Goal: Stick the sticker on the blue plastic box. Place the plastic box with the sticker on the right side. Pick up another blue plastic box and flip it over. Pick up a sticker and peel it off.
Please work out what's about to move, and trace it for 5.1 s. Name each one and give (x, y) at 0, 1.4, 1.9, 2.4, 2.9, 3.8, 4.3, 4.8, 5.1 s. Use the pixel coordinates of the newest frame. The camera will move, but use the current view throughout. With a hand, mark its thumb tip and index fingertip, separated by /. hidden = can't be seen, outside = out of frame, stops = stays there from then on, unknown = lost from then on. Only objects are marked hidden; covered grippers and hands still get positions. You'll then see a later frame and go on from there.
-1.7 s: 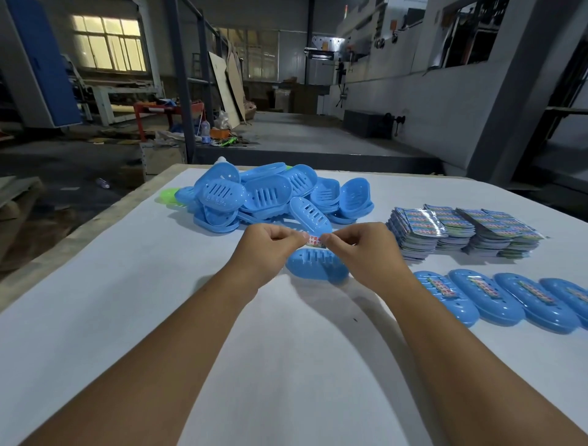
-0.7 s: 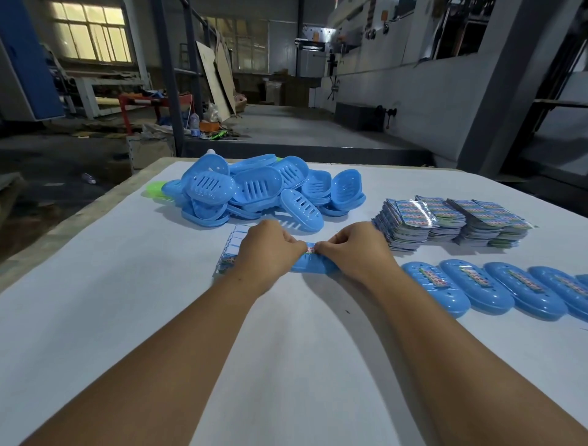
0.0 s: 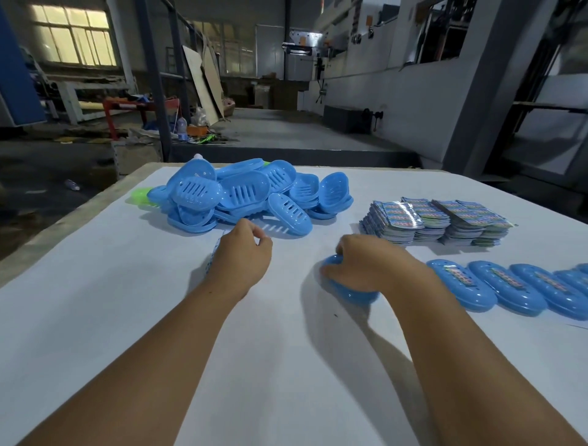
blue plastic soap box: (349, 280) (424, 286) stops
blue plastic soap box: (289, 213) (284, 213) (293, 256) (293, 257) (281, 265) stops
colorful sticker: hidden hidden hidden (230, 268) (254, 243) (277, 242) (276, 247) (272, 235) (287, 241)
colorful sticker: hidden hidden hidden (231, 278) (255, 260) (282, 258) (280, 264) (255, 246) (236, 258)
sticker backing sheet: (216, 259) (216, 259) (216, 259) (220, 263) (248, 237) (272, 237) (271, 240) (250, 225) (232, 250)
left hand: (262, 233)/(259, 234) (233, 231)/(230, 235) (242, 257)/(208, 240) (223, 251)/(210, 252) (240, 215)/(239, 222) (258, 239)/(265, 252) (263, 245)/(267, 255) (228, 224)/(235, 231) (209, 235)/(210, 229)
right hand: (325, 267)/(343, 266) (291, 222)/(313, 205) (310, 265)/(316, 232) (303, 254)/(312, 222) (273, 238)/(279, 224) (291, 236)/(297, 229) (279, 249)/(278, 261) (285, 239)/(284, 256) (299, 245)/(307, 258)

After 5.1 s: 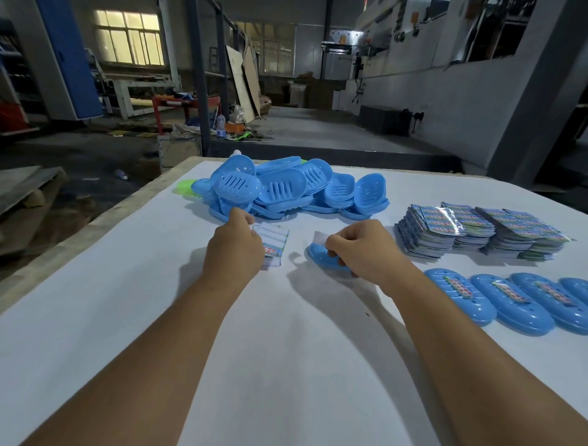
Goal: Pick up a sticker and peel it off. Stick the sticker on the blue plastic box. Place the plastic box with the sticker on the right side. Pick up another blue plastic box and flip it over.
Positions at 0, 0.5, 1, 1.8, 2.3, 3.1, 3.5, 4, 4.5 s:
blue plastic soap box: (326, 257) (326, 257) (326, 257) (326, 257) (362, 255) (354, 257) (444, 303) (465, 295) (465, 295)
colorful sticker: (321, 238) (313, 241) (312, 238) (337, 226) (344, 246) hidden hidden hidden hidden
colorful sticker: (271, 251) hidden hidden hidden hidden hidden hidden (263, 263) (263, 263)
left hand: (247, 227)/(249, 221) (301, 236)/(299, 244) (308, 237)/(311, 236) (329, 222)/(324, 233) (336, 242)/(321, 249) (285, 238)/(276, 237) (273, 245)/(254, 236) (241, 216)/(232, 211) (225, 189)/(227, 193)
right hand: (333, 242)/(339, 256) (324, 242)/(328, 255) (314, 239)/(313, 250) (347, 220)/(350, 237) (355, 243)/(366, 258) (340, 263)/(331, 240) (414, 283)/(408, 272) (377, 262)/(374, 247) (367, 255)/(362, 242)

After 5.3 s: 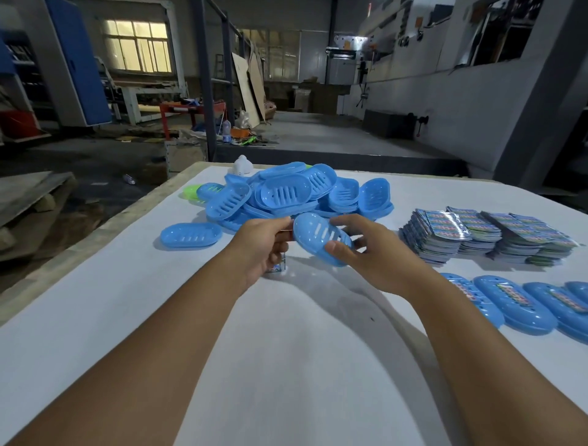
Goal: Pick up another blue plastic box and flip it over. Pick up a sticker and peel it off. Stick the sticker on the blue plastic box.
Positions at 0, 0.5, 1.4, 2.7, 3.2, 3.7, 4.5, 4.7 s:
blue plastic soap box: (322, 238) (315, 253) (324, 273) (336, 266) stops
colorful sticker: (277, 268) (272, 267) (265, 267) (322, 250) (322, 251) (327, 255) hidden hidden
sticker backing sheet: (277, 262) (272, 256) (265, 249) (324, 225) (312, 227) (315, 226) (316, 224) (302, 225)
left hand: (291, 223)/(298, 228) (296, 250)/(307, 237) (269, 251)/(259, 242) (316, 246)/(317, 255) (320, 246)/(325, 250) (320, 248)/(328, 251) (305, 240)/(304, 248) (287, 232)/(276, 249)
right hand: (329, 243)/(330, 222) (308, 271)/(310, 238) (324, 288)/(329, 254) (322, 244)/(337, 256) (321, 246)/(323, 260) (330, 247)/(346, 263) (353, 240)/(352, 255) (362, 240)/(362, 256)

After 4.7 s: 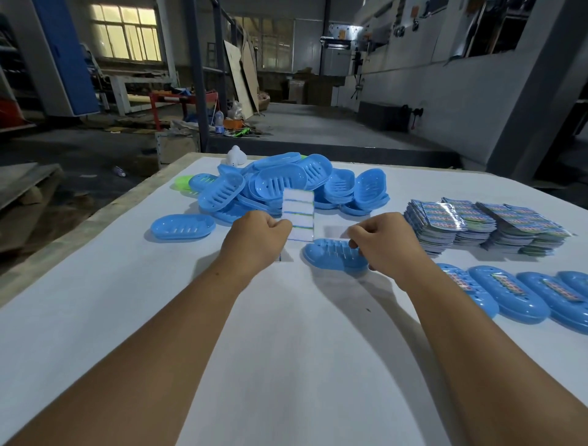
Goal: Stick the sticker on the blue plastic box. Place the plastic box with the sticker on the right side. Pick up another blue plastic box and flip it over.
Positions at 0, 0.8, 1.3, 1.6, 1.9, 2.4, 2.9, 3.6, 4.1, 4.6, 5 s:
blue plastic soap box: (335, 255) (335, 255) (335, 255) (335, 255) (335, 255) (343, 259) (341, 258) (414, 282) (463, 282) stops
blue plastic soap box: (183, 227) (183, 227) (183, 227) (183, 227) (183, 227) (183, 227) (183, 227) (183, 227) (183, 227) (162, 233) (314, 207)
colorful sticker: hidden (328, 233) (320, 227) (328, 229) (334, 233) (336, 247) (333, 246) hidden hidden hidden hidden
sticker backing sheet: (298, 215) (259, 233) stops
left hand: (282, 223)/(271, 241) (325, 228)/(330, 237) (317, 219)/(317, 233) (316, 217)/(315, 229) (325, 221)/(321, 233) (327, 241)/(322, 251) (323, 229)/(310, 233) (309, 228)/(308, 237) (293, 217)/(291, 223) (207, 224)/(203, 218) (285, 201)/(291, 200)
right hand: (358, 231)/(358, 247) (333, 228)/(340, 242) (320, 226)/(317, 236) (340, 225)/(347, 244) (342, 225)/(356, 247) (346, 242)/(360, 257) (338, 238)/(350, 231) (381, 274)/(415, 275) (409, 260)/(384, 249) (378, 254)/(360, 243) (324, 236)/(337, 198)

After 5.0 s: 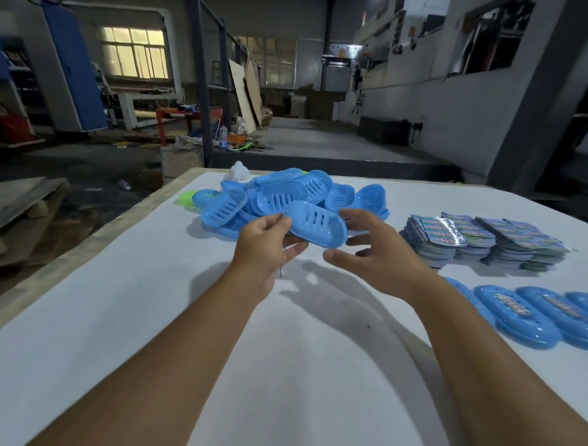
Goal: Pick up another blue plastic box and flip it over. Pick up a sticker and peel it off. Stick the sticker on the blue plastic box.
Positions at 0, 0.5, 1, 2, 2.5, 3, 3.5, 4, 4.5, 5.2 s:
blue plastic soap box: (315, 224) (329, 256) (332, 269) (339, 269) (326, 271) stops
colorful sticker: hidden hidden hidden hidden hidden (312, 221) (325, 231) (328, 235) (327, 241) hidden
sticker backing sheet: (437, 230) (437, 230) (437, 230) (438, 225) (300, 236) (310, 245) (326, 258) (328, 260) (329, 269) (262, 275)
left hand: (287, 217)/(293, 216) (316, 249)/(301, 224) (327, 277)/(325, 255) (331, 271)/(327, 252) (293, 221)/(297, 236) (296, 229)/(298, 237) (304, 225)/(312, 239) (311, 229)/(316, 241) (315, 234)/(318, 244) (255, 229)/(252, 236)
right hand: (325, 252)/(337, 214) (331, 264)/(341, 241) (332, 272)/(338, 257) (442, 240)/(444, 252) (311, 249)/(313, 249) (300, 245)/(309, 226) (331, 231)/(337, 212) (330, 232)/(343, 222) (333, 238)/(333, 254) (344, 248)/(352, 262)

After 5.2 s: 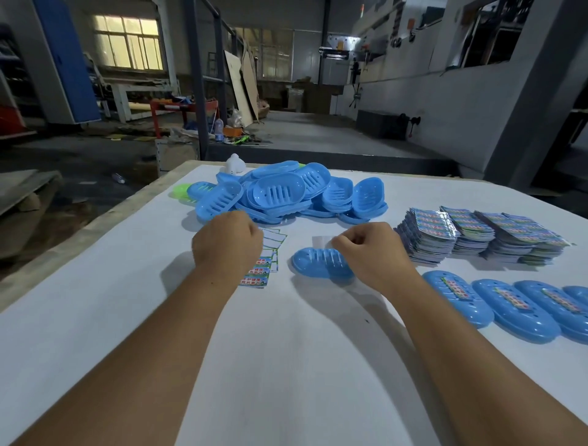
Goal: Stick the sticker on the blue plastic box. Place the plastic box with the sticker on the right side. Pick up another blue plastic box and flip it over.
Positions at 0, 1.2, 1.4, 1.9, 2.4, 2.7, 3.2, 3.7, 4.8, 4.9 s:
blue plastic soap box: (323, 263) (323, 263) (323, 263) (329, 269) (326, 267) (335, 268) (447, 308) (436, 305) hidden hidden
blue plastic soap box: (219, 200) (219, 200) (219, 200) (219, 200) (219, 200) (219, 200) (219, 200) (219, 199) (315, 214) (322, 221)
colorful sticker: hidden (326, 234) (326, 249) (326, 254) (326, 255) (339, 260) hidden hidden hidden hidden
sticker backing sheet: (257, 269) (247, 266) (244, 266) (244, 266) (244, 266) (244, 266) (244, 266) (244, 266) hidden hidden
left hand: (250, 223)/(247, 229) (316, 225)/(311, 243) (320, 238)/(312, 254) (318, 247)/(308, 261) (321, 243)/(298, 237) (295, 228)/(295, 232) (303, 235)/(299, 236) (240, 222)/(241, 209) (281, 213)/(289, 214) (288, 219)/(298, 220)
right hand: (341, 242)/(350, 256) (336, 224)/(335, 232) (334, 241)/(345, 259) (334, 249)/(340, 262) (328, 244)/(335, 231) (323, 269)/(321, 248) (421, 279)/(405, 267) (382, 268)/(374, 254) (319, 240)/(334, 193) (321, 239)/(331, 200)

